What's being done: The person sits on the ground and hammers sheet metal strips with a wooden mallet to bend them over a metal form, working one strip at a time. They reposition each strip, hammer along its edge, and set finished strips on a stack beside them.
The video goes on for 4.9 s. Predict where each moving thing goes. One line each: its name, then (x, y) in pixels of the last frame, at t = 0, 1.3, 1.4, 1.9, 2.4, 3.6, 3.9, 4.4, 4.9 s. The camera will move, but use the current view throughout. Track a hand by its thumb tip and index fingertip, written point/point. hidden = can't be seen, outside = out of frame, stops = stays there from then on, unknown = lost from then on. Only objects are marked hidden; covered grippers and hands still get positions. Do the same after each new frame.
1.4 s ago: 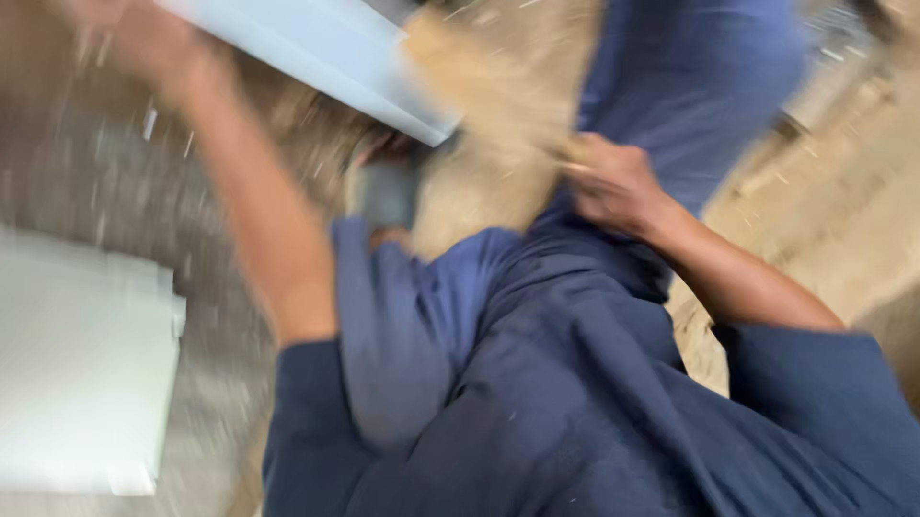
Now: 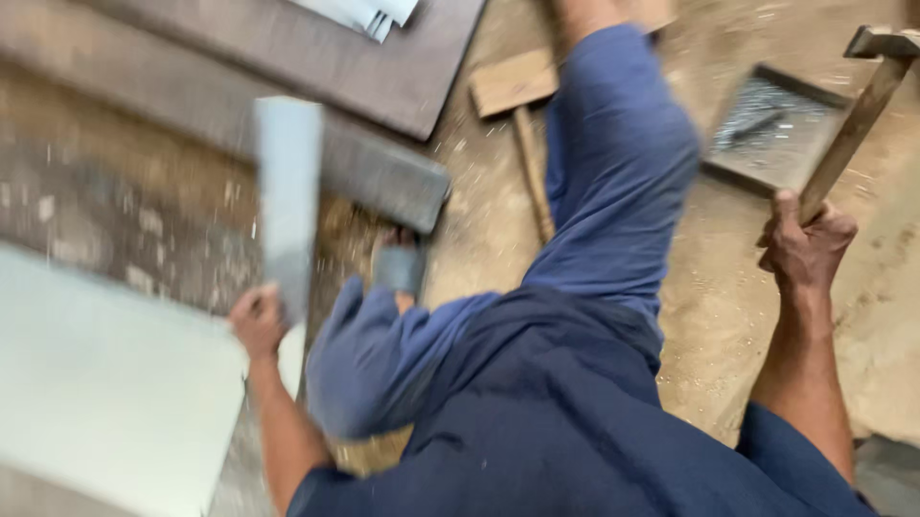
folded sheet metal strip: (289, 223) (336, 227) (337, 230) (335, 231) (326, 226) (311, 217) stops
small steel-headed hammer: (855, 126) (436, 191) (432, 188) (400, 192) (389, 191) (379, 176) (385, 168) stops
left hand: (266, 285)/(267, 290) (322, 293)/(314, 268) (324, 291)/(315, 266) (324, 290)/(315, 267) (316, 291)/(308, 268) (300, 291)/(294, 269) (300, 290)/(291, 266) (302, 285)/(294, 260) (300, 282)/(288, 257)
right hand: (784, 194)/(775, 224) (472, 215)/(493, 217) (467, 209)/(489, 210) (437, 208)/(459, 199) (433, 209)/(457, 203) (423, 201)/(441, 198) (428, 199)/(436, 197) (419, 185)/(437, 186) (411, 179)/(437, 179)

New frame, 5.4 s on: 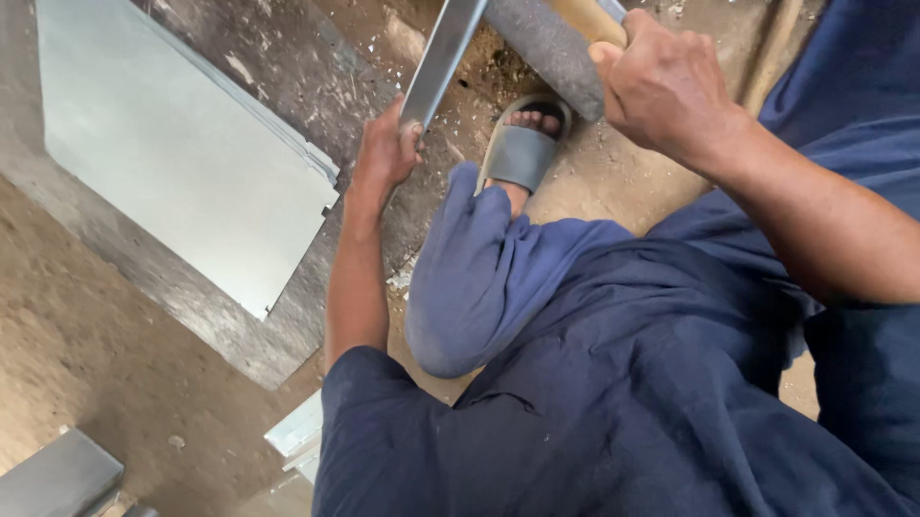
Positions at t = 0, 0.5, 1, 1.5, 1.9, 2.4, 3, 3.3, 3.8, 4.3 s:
folded sheet metal strip: (443, 55) (445, 49) (451, 41) (453, 35) (456, 28) (462, 0) outside outside outside outside
wooden mallet: (773, 50) (773, 50) (773, 50) (773, 50) (773, 50) (773, 50) (773, 50) (773, 50) (773, 50) outside
small steel-headed hammer: (589, 20) (552, 19) (563, 17) (572, 21) (554, 20) outside (716, 24) stops
left hand: (414, 126)/(408, 88) (413, 127)/(407, 88) (419, 111)/(420, 80) (430, 90)/(432, 54) (434, 87)/(435, 51) (432, 81)/(432, 53) outside outside outside outside
right hand: (596, 47)/(615, 54) (586, 68)/(610, 73) (594, 67)/(624, 75) (601, 67)/(617, 73) (592, 57)/(623, 63) (638, 39)/(651, 71) (531, 48)/outside (646, 0)/(650, 0) (631, 9)/(651, 49) outside/(806, 6)

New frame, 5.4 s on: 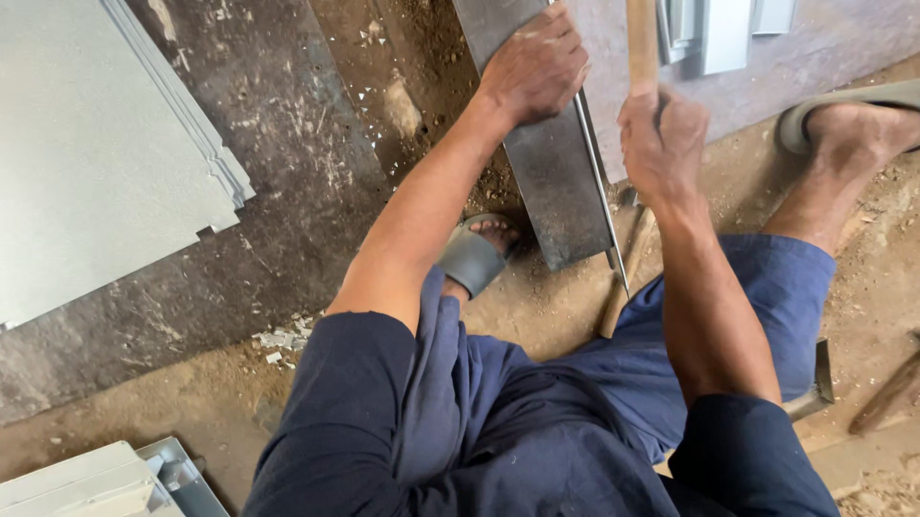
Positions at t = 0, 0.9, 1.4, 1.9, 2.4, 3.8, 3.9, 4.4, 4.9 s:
folded sheet metal strip: (582, 115) (580, 104) (580, 112) (572, 92) (580, 124) (578, 133) (576, 123) (578, 133) (585, 150)
wooden mallet: (643, 43) outside (638, 16) (620, 30) (676, 104) (719, 136) (654, 123) (707, 182) (633, 140)
left hand: (588, 66)/(570, 65) (586, 66)/(566, 71) (583, 69)/(566, 68) (594, 139)/(581, 132) (600, 187)/(591, 184) (610, 196)/(594, 185) (609, 194)/(593, 185) (605, 200)/(593, 188) (614, 234)/(606, 223)
right hand: (648, 87)/(628, 122) (632, 37)/(627, 76) (619, 50)/(619, 89) (614, 86)/(625, 118) (632, 166)/(634, 182) (660, 158)/(648, 187) (635, 167)/(638, 202) (648, 215)/(646, 235) (630, 206)/(644, 239)

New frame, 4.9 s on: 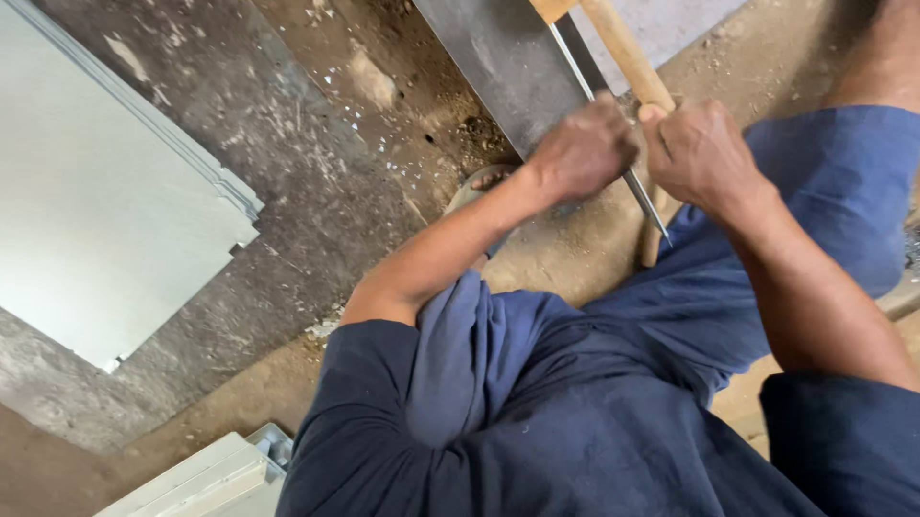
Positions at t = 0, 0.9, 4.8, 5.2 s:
folded sheet metal strip: (579, 60) (556, 26) hidden (576, 55)
wooden mallet: (611, 36) (642, 45) (707, 80) outside
left hand: (634, 149)/(622, 138) (609, 111)/(598, 106) unknown
right hand: (643, 113)/(670, 147) (646, 108)/(654, 145) (638, 148)/(650, 137) (654, 126)/(659, 123)

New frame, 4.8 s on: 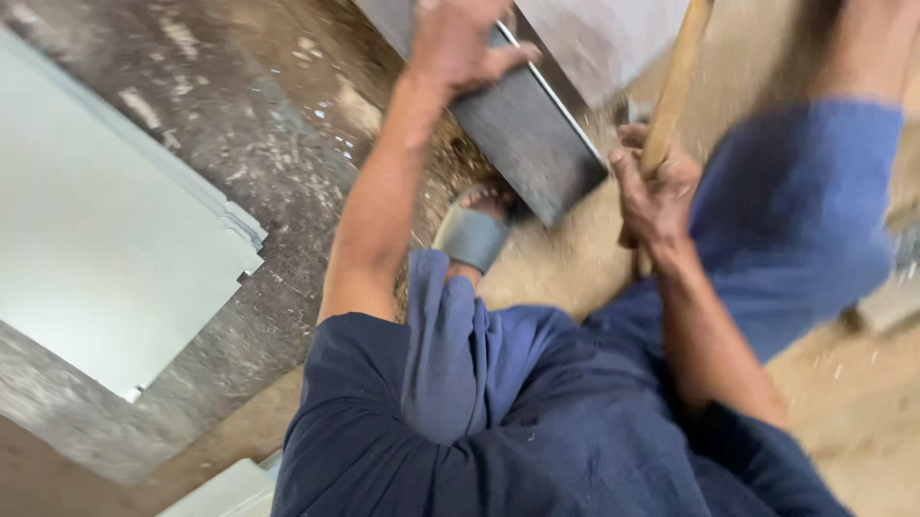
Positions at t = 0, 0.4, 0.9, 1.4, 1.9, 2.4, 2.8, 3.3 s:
folded sheet metal strip: hidden (544, 67) (447, 55) (460, 64) (452, 49) (454, 49) (455, 53) (463, 55)
wooden mallet: (678, 79) outside (739, 85) outside outside outside outside outside
right hand: (618, 152)/(629, 140) (628, 128)/(634, 125) (912, 67)/(873, 110) (558, 87)/(573, 117) outside outside outside/(488, 19) outside/(512, 34)

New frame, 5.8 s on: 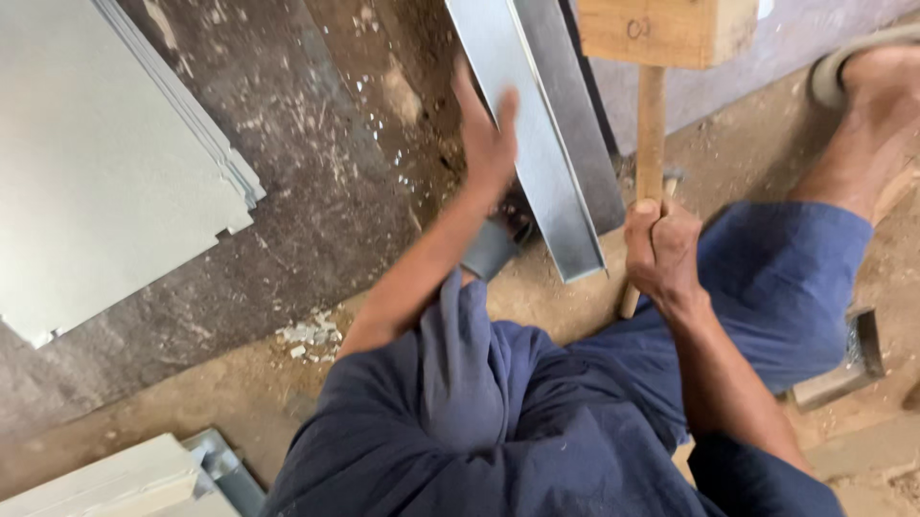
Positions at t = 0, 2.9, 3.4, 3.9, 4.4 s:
folded sheet metal strip: (520, 115) hidden (506, 88) (498, 50) (556, 249)
wooden mallet: (654, 79) (696, 224) (709, 114) (713, 154) (713, 154)
right hand: (648, 194)/(640, 222) (652, 276)/(648, 287) (688, 239)/(672, 268) (536, 203)/(576, 155) (630, 368)/(654, 323)

